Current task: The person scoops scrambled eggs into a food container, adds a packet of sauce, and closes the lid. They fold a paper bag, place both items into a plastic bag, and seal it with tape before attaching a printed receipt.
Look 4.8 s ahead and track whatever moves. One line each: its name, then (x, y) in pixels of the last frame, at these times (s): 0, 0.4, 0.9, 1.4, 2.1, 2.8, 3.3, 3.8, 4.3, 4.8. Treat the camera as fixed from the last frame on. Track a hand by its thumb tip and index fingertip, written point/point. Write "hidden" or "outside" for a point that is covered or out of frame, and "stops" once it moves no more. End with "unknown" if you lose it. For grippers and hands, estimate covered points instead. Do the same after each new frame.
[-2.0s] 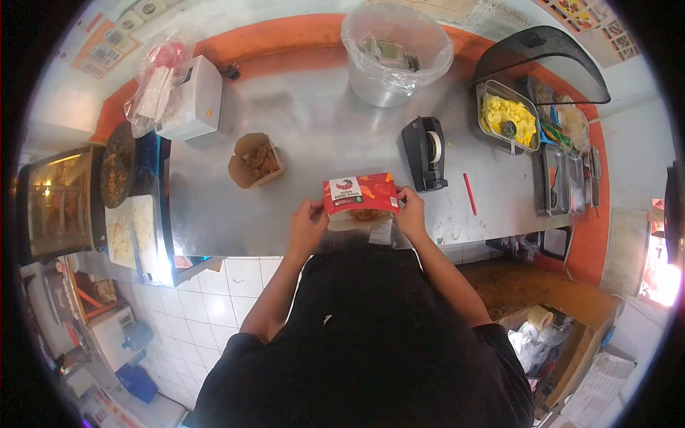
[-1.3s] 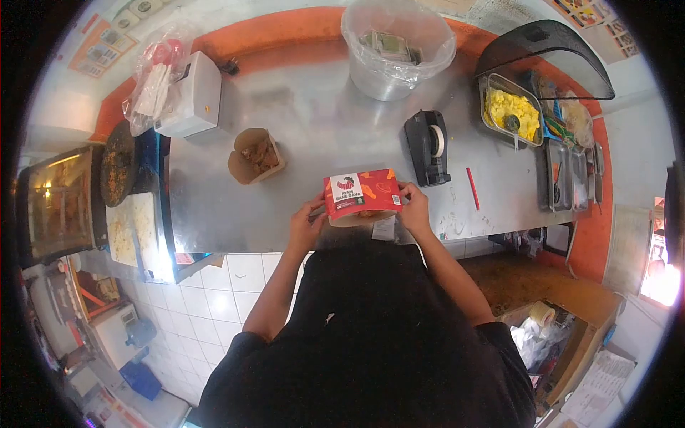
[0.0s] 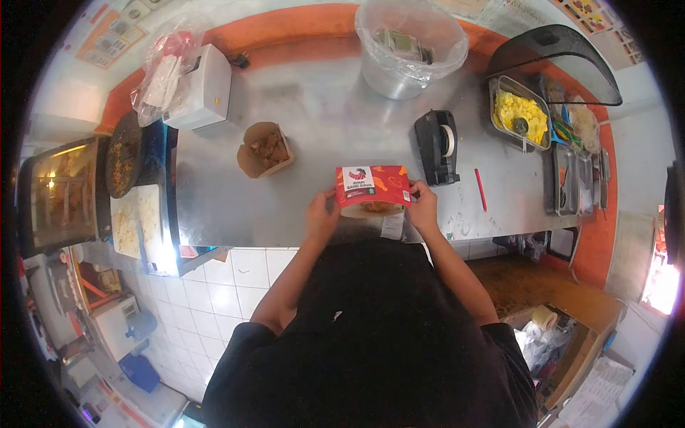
left hand: (338, 202)/(333, 193) (342, 209)/(337, 200) (339, 208)/(335, 196) (348, 224)/(344, 194) (346, 216)/(343, 195) (372, 211)/(360, 189) (372, 215)/(381, 179) (361, 220)/(379, 190) (353, 217)/(375, 197) (380, 211)/(386, 183)
right hand: (398, 193)/(411, 193) (398, 193)/(411, 193) (399, 196)/(407, 188) (397, 224)/(405, 187) (398, 207)/(400, 186) (395, 212)/(399, 194) (393, 210)/(398, 189) (395, 207)/(397, 189) (396, 206)/(398, 189) (419, 191)/(424, 178)

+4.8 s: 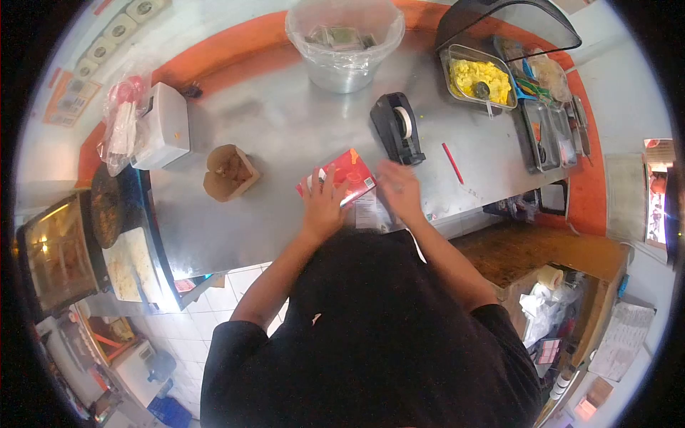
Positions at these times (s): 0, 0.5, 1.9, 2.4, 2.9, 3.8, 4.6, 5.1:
red printed food box: (340, 180) (344, 180) (326, 175) stops
brown paper food container: (231, 173) (231, 173) (231, 173) (242, 191) (270, 224) (304, 248) stops
left hand: (350, 207)/(349, 179) (347, 205)/(352, 179) (327, 201)/(303, 175) (229, 218)/(229, 217) (250, 237)/(242, 222) (284, 254)/(281, 241) (286, 248)/(288, 245) (278, 245)/(274, 233)
right hand: (383, 179)/(386, 165) (426, 148)/(434, 140) (332, 168)/(348, 144) (256, 182)/(232, 156) (279, 234)/(274, 231) (299, 251)/(291, 240) (296, 249)/(296, 242) (295, 247)/(287, 233)

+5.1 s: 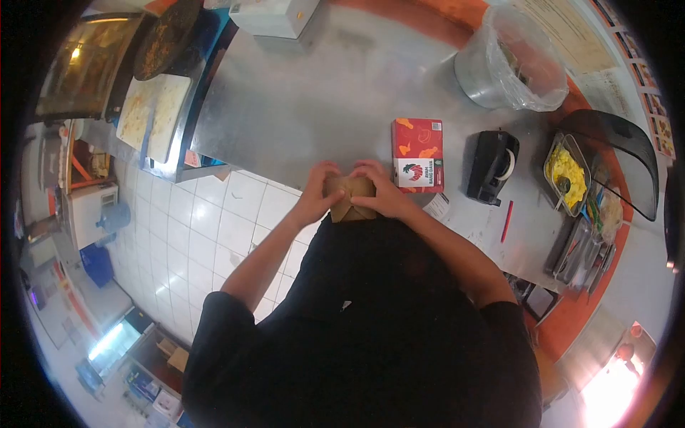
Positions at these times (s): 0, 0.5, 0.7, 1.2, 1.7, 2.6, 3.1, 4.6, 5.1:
red printed food box: (417, 155) (417, 155) (417, 155) (417, 155) (417, 155) (447, 185) (448, 367) (442, 397) (442, 397)
brown paper food container: (351, 199) (365, 179) (385, 177) (408, 170) (398, 139) (438, 205) (448, 373) (446, 408) (446, 408)
white printed receipt: (437, 208) (437, 208) (437, 208) (437, 208) (440, 167) (439, 329) (432, 373) (436, 407) (436, 407)
clear plastic carrier bag: hidden hidden hidden hidden hidden hidden hidden (472, 391) (467, 416)
left hand: (339, 189)/(341, 173) (353, 165)/(350, 144) (363, 159)/(359, 142) (398, 158)/(396, 145) (382, 128)/(379, 113) (445, 205)/(444, 197) (456, 372)/(456, 366) (466, 391)/(467, 388) (475, 418)/(474, 416)
right hand: (353, 200)/(353, 182) (371, 161)/(379, 151) (396, 157)/(403, 150) (455, 207)/(463, 207) (446, 168)/(455, 165) (440, 208)/(456, 188) (447, 383)/(448, 375) outside outside/(429, 427)

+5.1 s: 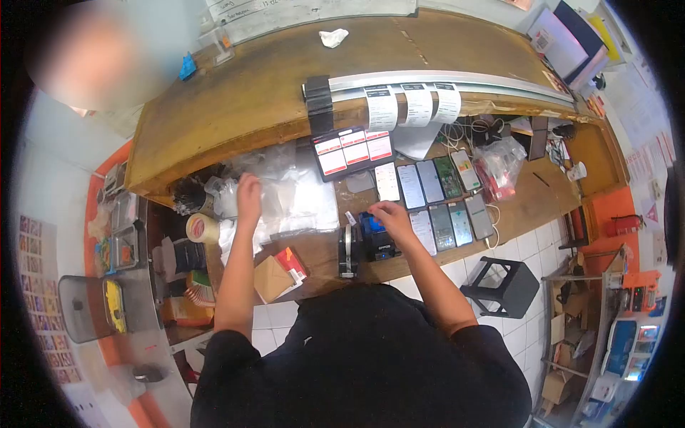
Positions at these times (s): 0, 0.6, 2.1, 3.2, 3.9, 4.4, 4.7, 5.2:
clear plastic carrier bag: (270, 198) (251, 231) (374, 238) (360, 241) (377, 246) (376, 240) (383, 245) (369, 250)
left hand: (258, 182)/(259, 185) (210, 246)/(209, 256) (336, 261)/(339, 237) (337, 244)/(337, 244) (334, 248)/(324, 241) (337, 245)/(335, 241) (336, 248)/(334, 249) (341, 263)/(334, 258)
right hand: (373, 211)/(371, 210) (372, 185)/(371, 172) (388, 259)/(364, 243) (388, 245)/(387, 240) (356, 263)/(353, 261) (359, 262)/(357, 261) (355, 262)/(352, 260) (340, 263)/(342, 257)

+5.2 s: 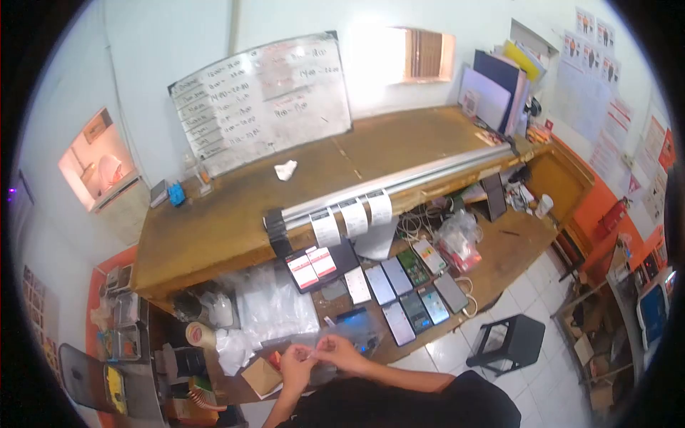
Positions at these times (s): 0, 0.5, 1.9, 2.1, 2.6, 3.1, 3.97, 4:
clear plastic carrier bag: (337, 342) (323, 347) (248, 340) (237, 354) (211, 382) (204, 384) (162, 401) (161, 403)
left hand: (315, 355)/(309, 351) (294, 364)/(288, 358) (223, 367)/(215, 362) (208, 381)/(198, 376) (203, 381)/(189, 367) (183, 394)/(178, 388) (145, 410)/(141, 402) (144, 411)/(140, 403)
right hand: (313, 355)/(316, 350) (299, 357)/(296, 355) (288, 313)/(293, 310) (280, 319)/(290, 319) (223, 361)/(213, 352) (246, 383)/(246, 382) (294, 387)/(280, 356) (291, 390)/(276, 357)

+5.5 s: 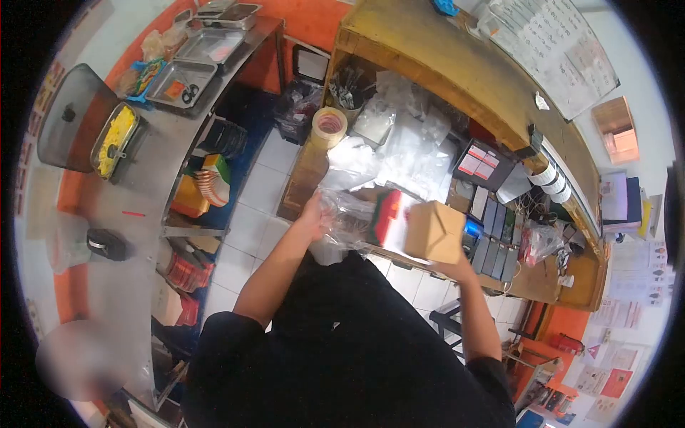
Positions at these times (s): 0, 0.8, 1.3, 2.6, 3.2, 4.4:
red printed food box: (390, 221) (362, 226) hidden hidden hidden hidden
brown paper food container: (435, 232) (391, 217) (387, 216) (410, 230) (396, 235) hidden
clear plastic carrier bag: (345, 225) (337, 218) (349, 204) (413, 225) (395, 234) hidden
small white napkin packet: hidden hidden hidden (384, 171) (365, 177) hidden
left hand: (327, 192)/(348, 202) (320, 214)/(315, 207) (347, 208)/(338, 205) (389, 248)/(390, 248) (351, 192)/(346, 178) unknown
right hand: (425, 267)/(434, 231) (372, 251)/(378, 241) (373, 241)/(374, 221) (453, 210)/(447, 203) (367, 170)/(370, 169) unknown

